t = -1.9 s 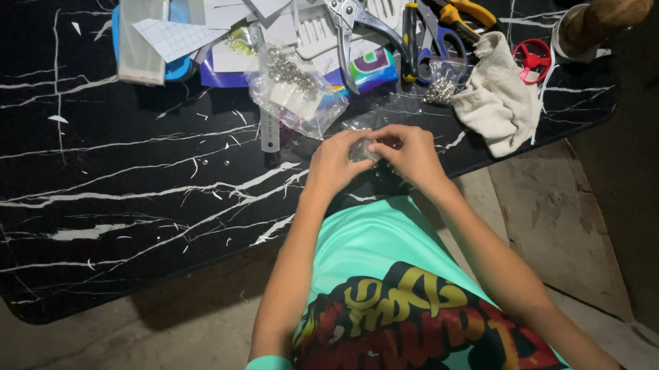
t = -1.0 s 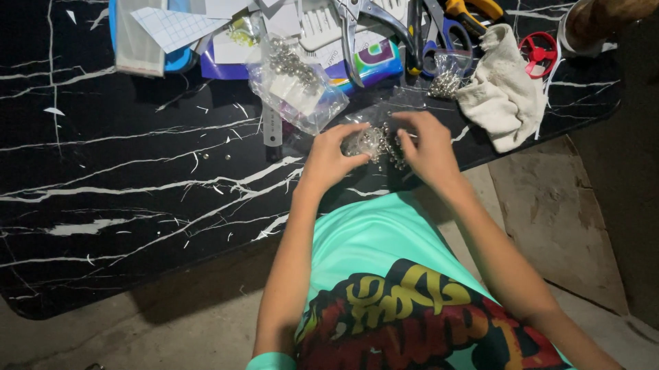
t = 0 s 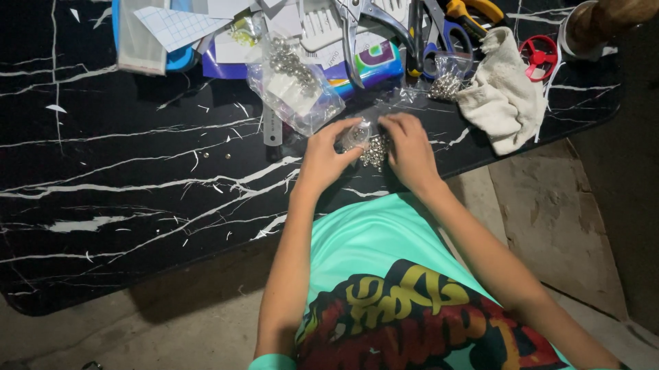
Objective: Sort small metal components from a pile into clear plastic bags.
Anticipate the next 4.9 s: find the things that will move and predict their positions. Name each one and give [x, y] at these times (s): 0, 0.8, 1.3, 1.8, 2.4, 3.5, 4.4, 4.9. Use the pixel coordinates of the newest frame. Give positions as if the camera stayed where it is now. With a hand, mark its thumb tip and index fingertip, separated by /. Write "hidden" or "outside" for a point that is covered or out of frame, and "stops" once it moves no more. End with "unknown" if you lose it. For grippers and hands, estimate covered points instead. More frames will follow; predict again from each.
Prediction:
right hand: [394, 144]/[383, 119] [405, 163]/[409, 135] [369, 167]/[373, 137] [381, 147]/[378, 136] [366, 147]/[363, 130] [391, 136]/[391, 121] [398, 168]/[401, 137] [375, 162]/[386, 128]

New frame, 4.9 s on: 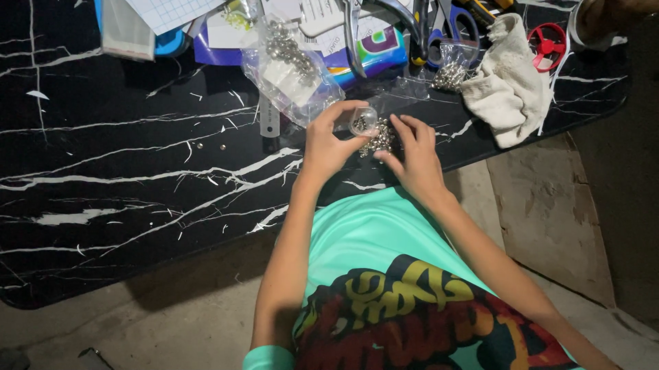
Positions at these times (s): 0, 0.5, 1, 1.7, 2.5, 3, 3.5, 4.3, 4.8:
pile of small silver metal pieces: [380, 139] [380, 146] [388, 151] [388, 151] [388, 151] [388, 143] [384, 143] [377, 143] [398, 144]
right hand: [379, 154]/[392, 118] [387, 146]/[376, 130] [391, 125]/[389, 116] [370, 134]/[373, 125] [384, 126]/[377, 105] [379, 172]/[402, 120] [360, 164]/[364, 129] [365, 153]/[369, 135] [385, 160]/[399, 131]

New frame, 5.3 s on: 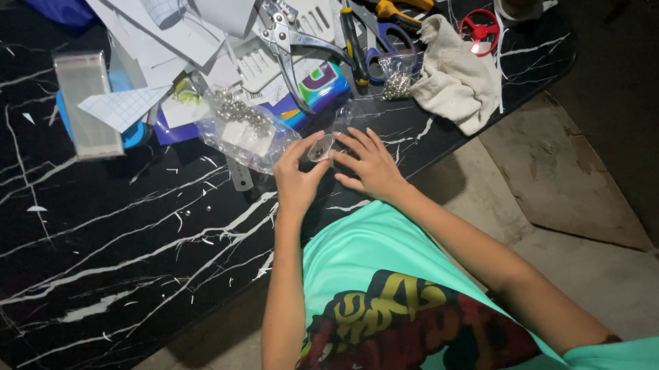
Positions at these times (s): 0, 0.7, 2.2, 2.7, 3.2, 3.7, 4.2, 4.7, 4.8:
pile of small silver metal pieces: [345, 156] [349, 150] [352, 150] [354, 149] stops
right hand: [338, 179]/[332, 153] [347, 172]/[339, 156] [347, 168]/[351, 132] [365, 159]/[366, 145] [363, 156]/[367, 148] [365, 149]/[368, 144] [362, 152]/[365, 146] [392, 129]/[399, 112] [378, 148]/[389, 120]

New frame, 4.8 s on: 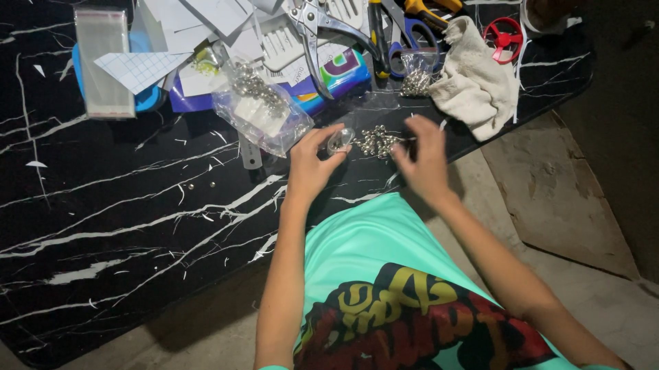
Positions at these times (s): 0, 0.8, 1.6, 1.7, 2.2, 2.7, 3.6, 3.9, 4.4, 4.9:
pile of small silver metal pieces: [378, 143] [361, 145] [370, 151] [372, 149] [368, 149] [365, 151] hidden hidden [374, 148] [368, 148]
right hand: [395, 146]/[411, 119] [358, 161]/[357, 151] [377, 168]/[376, 139] [382, 176]/[386, 135] [381, 164]/[368, 136] [379, 151]/[369, 141] [344, 148]/[339, 136] [337, 149]/[336, 136] [379, 171]/[384, 125] [363, 169]/[367, 132]

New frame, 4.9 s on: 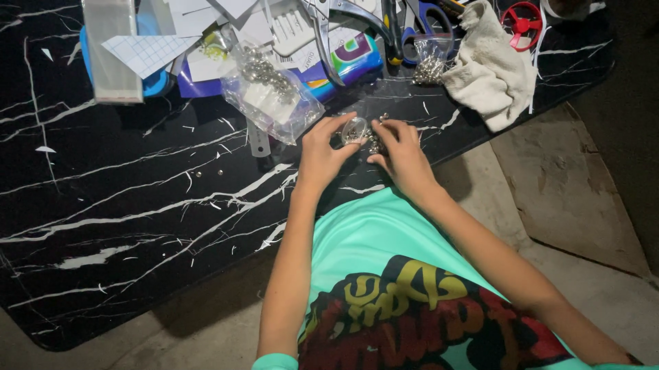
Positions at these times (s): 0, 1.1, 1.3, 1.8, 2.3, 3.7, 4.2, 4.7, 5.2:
right hand: [370, 161]/[375, 122] [351, 141]/[350, 129] [359, 132]/[357, 118] [361, 160]/[367, 119] [381, 147]/[369, 137] [389, 144]/[381, 125] [385, 134]/[382, 127] [358, 140]/[351, 127] [362, 131]/[362, 121]

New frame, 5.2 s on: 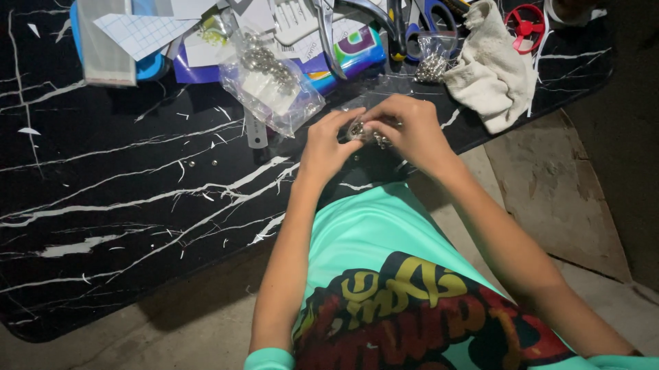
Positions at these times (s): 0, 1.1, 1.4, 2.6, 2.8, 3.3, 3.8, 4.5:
small clear plastic bag: [355, 129] [354, 124] [355, 125] [349, 120] [347, 118] [343, 121] [348, 126] [349, 126]
pile of small silver metal pieces: [381, 138] [377, 136] [379, 137] [373, 137] [373, 137] [362, 138] [370, 141] [370, 141]
left hand: [361, 143]/[362, 108] [361, 136]/[354, 107] [363, 137]/[356, 107] [359, 133]/[349, 104] [356, 130]/[347, 102] [355, 134]/[346, 103] [358, 143]/[349, 107] [355, 142]/[347, 109]
right hand: [370, 125]/[370, 115] [373, 149]/[373, 124] [391, 150]/[381, 139] [393, 156]/[396, 123] [390, 145]/[382, 124] [376, 151]/[362, 138] [374, 122]/[371, 116] [377, 118]/[373, 100]

